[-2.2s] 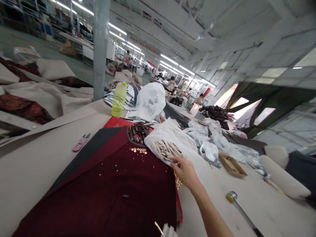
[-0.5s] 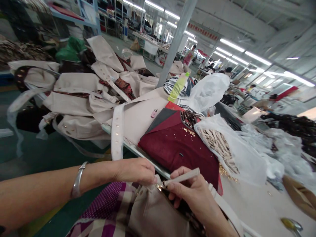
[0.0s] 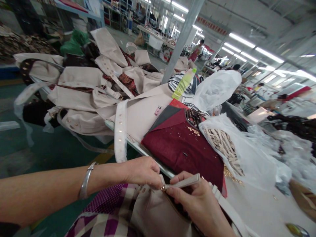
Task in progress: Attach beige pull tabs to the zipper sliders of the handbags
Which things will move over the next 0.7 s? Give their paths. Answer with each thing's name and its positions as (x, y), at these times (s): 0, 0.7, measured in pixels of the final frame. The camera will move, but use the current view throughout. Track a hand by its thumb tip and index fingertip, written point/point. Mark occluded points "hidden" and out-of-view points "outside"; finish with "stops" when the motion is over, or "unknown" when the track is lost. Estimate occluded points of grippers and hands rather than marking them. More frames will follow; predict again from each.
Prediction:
beige handbag with patterned panel: (158, 214) (164, 185)
beige pull tab: (185, 182) (207, 193)
left hand: (159, 188)/(151, 184) (173, 150)/(168, 143)
right hand: (165, 188)/(170, 191) (194, 182)/(190, 181)

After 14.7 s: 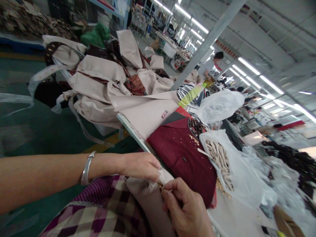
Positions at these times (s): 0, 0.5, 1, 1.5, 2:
beige handbag with patterned panel: (151, 201) (152, 206) (150, 206) (162, 202) (164, 164)
beige pull tab: (165, 190) (170, 191) (165, 186) (186, 210) (190, 160)
left hand: (155, 181)/(151, 181) (157, 184)/(156, 186) (155, 187)/(152, 184) (160, 173)/(151, 169) (186, 176)/(192, 163)
right hand: (165, 189)/(164, 196) (168, 193)/(164, 186) (163, 187)/(162, 188) (175, 206)/(176, 186) (188, 159)/(191, 171)

